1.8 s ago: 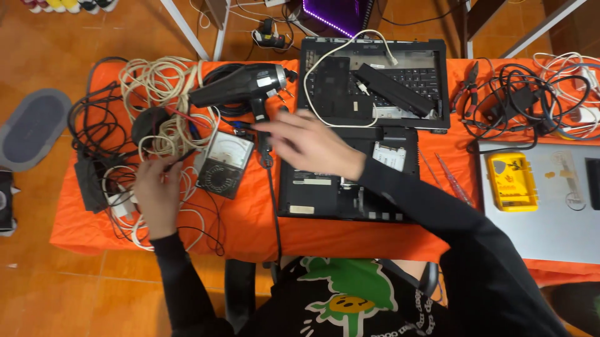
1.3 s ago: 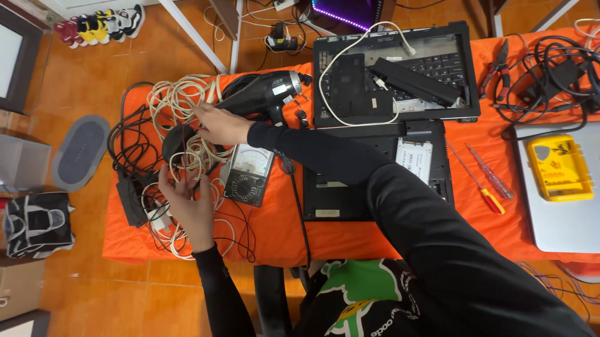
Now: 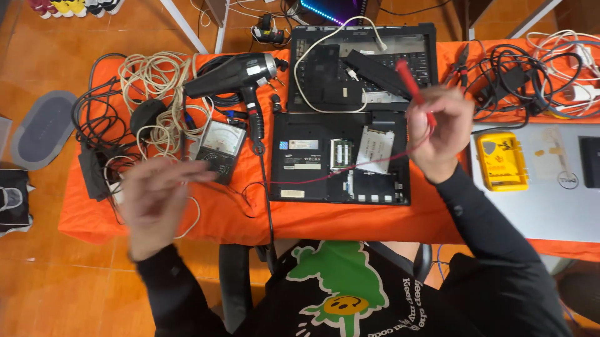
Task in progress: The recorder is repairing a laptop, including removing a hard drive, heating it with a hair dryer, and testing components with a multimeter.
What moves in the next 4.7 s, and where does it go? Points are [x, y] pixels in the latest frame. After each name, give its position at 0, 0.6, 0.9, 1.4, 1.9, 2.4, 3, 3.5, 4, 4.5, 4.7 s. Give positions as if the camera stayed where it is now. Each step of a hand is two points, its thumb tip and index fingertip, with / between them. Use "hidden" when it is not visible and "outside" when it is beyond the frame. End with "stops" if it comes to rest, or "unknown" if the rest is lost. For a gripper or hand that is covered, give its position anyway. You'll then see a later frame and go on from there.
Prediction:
red multimeter probe: [414, 92] [421, 112] [409, 116] [397, 124] [436, 133] [470, 139] [462, 131] [432, 128] [428, 128] stops
black multimeter probe: hidden [420, 135] [402, 130] [379, 123] [361, 117] [366, 94] [369, 97] [376, 109] stops
left hand: [187, 185]/[170, 158] [397, 165]/[412, 161] [406, 158]/[417, 157] [363, 130]/[368, 128] [368, 119]/[367, 115] [370, 92]/[371, 92] [374, 96]/[376, 98] [382, 111]/[382, 111] stops
right hand: [411, 110]/[420, 106] [407, 143]/[415, 131] [405, 140]/[411, 119] [399, 141]/[400, 134] [429, 129]/[439, 131] [465, 127]/[454, 128] [466, 119]/[442, 127] [434, 116]/[414, 132] [429, 117]/[411, 131] stops

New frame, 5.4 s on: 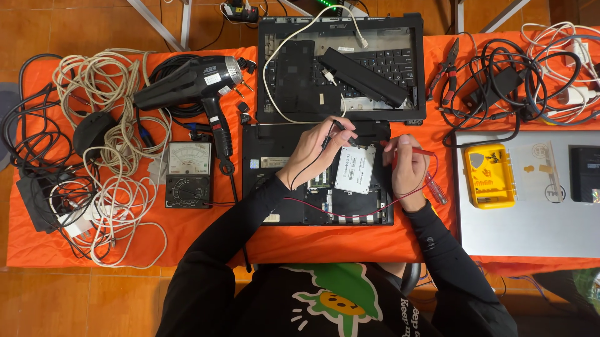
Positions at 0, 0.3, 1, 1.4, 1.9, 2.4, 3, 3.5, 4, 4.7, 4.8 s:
red multimeter probe: [411, 149] [409, 153] [406, 148] [396, 152] [390, 154] [397, 160] [394, 161] [391, 162] stops
black multimeter probe: [342, 128] [345, 131] [338, 129] [335, 131] [337, 134] [340, 135] [341, 138] stops
left hand: [347, 133]/[350, 128] [349, 136]/[350, 133] [343, 129]/[341, 127] [343, 132]/[341, 131] [345, 136]/[343, 136] [347, 142]/[345, 139] stops
right hand: [406, 137]/[389, 150] [402, 141]/[386, 153] [408, 138]/[389, 152] [390, 141]/[375, 157] [386, 144]/[373, 160] [392, 148]/[381, 168] [388, 150]/[377, 164] [383, 150]/[373, 165] [380, 152]/[371, 167] stops

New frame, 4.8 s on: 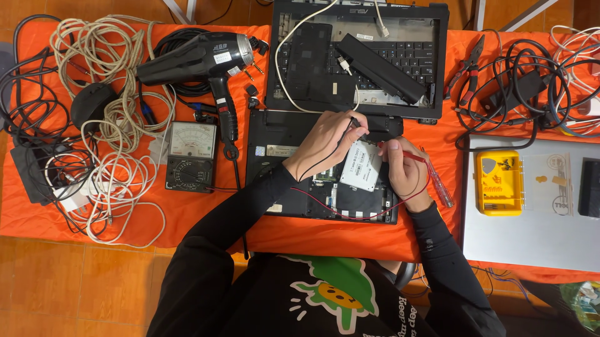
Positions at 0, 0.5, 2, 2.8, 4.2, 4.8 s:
red multimeter probe: [403, 153] [405, 154] [406, 154] [403, 157] [402, 159] [412, 164]
black multimeter probe: [356, 124] [357, 126] [356, 128] [354, 132] [357, 133] [365, 134]
left hand: [362, 130]/[362, 128] [362, 131]/[362, 129] [360, 131]/[361, 132] [359, 138]/[359, 137] [361, 138]/[359, 137] [364, 142]/[365, 143]
right hand: [394, 141]/[383, 153] [396, 142]/[385, 155] [397, 142]/[387, 156] [394, 145]/[385, 159] [391, 146]/[383, 161] [403, 150]/[395, 167]

